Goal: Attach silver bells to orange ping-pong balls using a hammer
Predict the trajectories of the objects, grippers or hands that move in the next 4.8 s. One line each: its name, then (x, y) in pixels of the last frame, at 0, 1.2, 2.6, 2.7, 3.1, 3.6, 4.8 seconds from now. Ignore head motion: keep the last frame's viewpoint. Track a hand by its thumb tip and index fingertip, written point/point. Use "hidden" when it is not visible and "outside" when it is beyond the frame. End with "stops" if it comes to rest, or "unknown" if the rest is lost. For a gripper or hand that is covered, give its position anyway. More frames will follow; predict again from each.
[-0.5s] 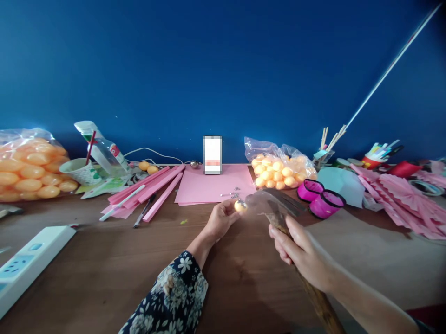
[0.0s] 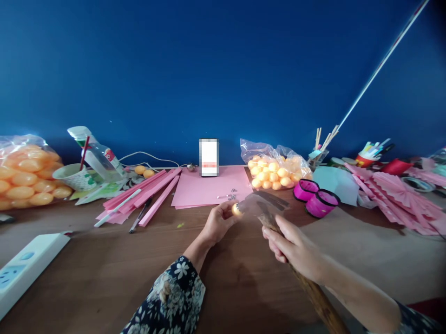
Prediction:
claw hammer with wooden handle: (273, 225) (278, 224) (276, 226) (277, 226) (277, 227) (272, 230) (313, 228)
right hand: (266, 228)/(268, 235) (268, 227)/(268, 232) (269, 229)/(269, 235) (269, 229)/(269, 235) (267, 232)/(266, 237) (265, 233)/(263, 237) (298, 226)/(294, 217)

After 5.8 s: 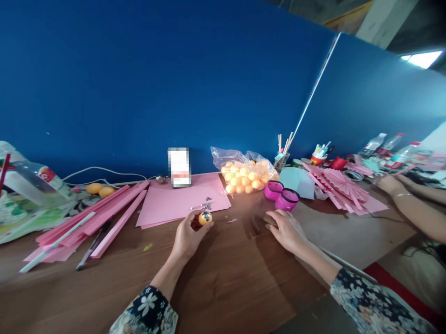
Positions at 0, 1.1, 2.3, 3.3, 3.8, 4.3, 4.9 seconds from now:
orange ping-pong ball with silver bells: (206, 218) (189, 214) (195, 211) stops
small silver bell: hidden hidden (206, 207) (203, 205) (201, 206) (198, 206) (197, 207)
left hand: (213, 223)/(207, 212) (198, 213)/(190, 206) (195, 211)/(191, 204) (197, 211)/(195, 205) (197, 211)/(194, 204) (199, 213)/(192, 204) (201, 215)/(194, 205)
right hand: (271, 223)/(267, 215) (213, 210)/(209, 207) (211, 207)/(206, 206) (208, 206)/(203, 207) (208, 206)/(204, 207) (204, 209)/(202, 210) (202, 210)/(200, 210)

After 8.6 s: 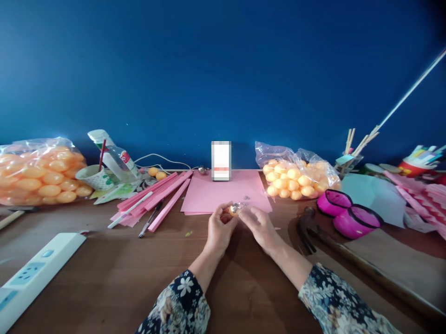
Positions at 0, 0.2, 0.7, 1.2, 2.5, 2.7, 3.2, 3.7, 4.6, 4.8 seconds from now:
left hand: (241, 216)/(233, 203) (241, 216)/(232, 203) (241, 217)/(233, 202) (239, 217)/(232, 203) (239, 218)/(233, 203) (239, 219)/(233, 204) (239, 220)/(234, 204) (239, 212)/(233, 203) (233, 207)/(234, 202) (233, 206)/(233, 202)
right hand: (241, 212)/(237, 214) (241, 212)/(237, 214) (240, 212)/(236, 214) (240, 213)/(237, 215) (240, 214)/(237, 213) (240, 214)/(237, 214) (240, 213)/(237, 212) (242, 211)/(239, 212) (248, 207)/(244, 208) (250, 205)/(245, 206)

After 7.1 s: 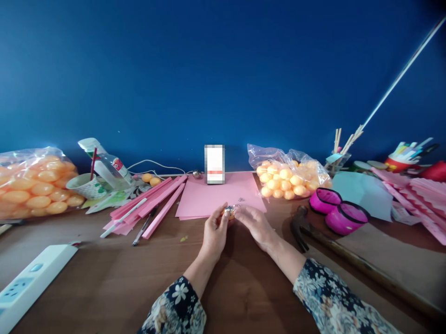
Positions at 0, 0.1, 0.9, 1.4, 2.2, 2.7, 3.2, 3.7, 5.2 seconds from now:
left hand: (228, 212)/(228, 204) (228, 212)/(228, 204) (230, 212)/(228, 203) (230, 213)/(228, 203) (231, 213)/(229, 204) (232, 214)/(230, 205) (231, 213)/(228, 204) (227, 212)/(229, 204) (240, 224)/(232, 212)
right hand: (236, 212)/(233, 215) (236, 212)/(232, 214) (236, 212)/(234, 215) (235, 213)/(232, 215) (234, 213)/(232, 215) (233, 212)/(234, 210) (236, 212)/(235, 212) (236, 213)/(237, 211) (350, 271)/(336, 252)

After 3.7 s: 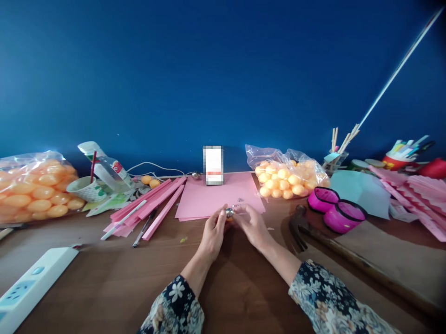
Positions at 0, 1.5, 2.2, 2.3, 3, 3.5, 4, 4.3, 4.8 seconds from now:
claw hammer with wooden handle: (334, 249) (332, 253) (299, 275) (292, 279) (282, 265) (281, 259) (280, 259) (280, 258) (285, 257)
left hand: (226, 212)/(227, 205) (238, 224)/(230, 212) (241, 225)/(234, 211) (241, 226)/(235, 210) (244, 229)/(239, 213) (240, 226)/(235, 211) (240, 228)/(233, 213) (242, 228)/(234, 214) (238, 224)/(236, 210)
right hand: (235, 213)/(235, 212) (348, 268)/(334, 250) (326, 305)/(311, 275) (316, 309)/(296, 290) (282, 281)/(273, 265) (284, 276)/(273, 261) (281, 277)/(271, 264) (281, 275)/(270, 263) (286, 272)/(273, 255)

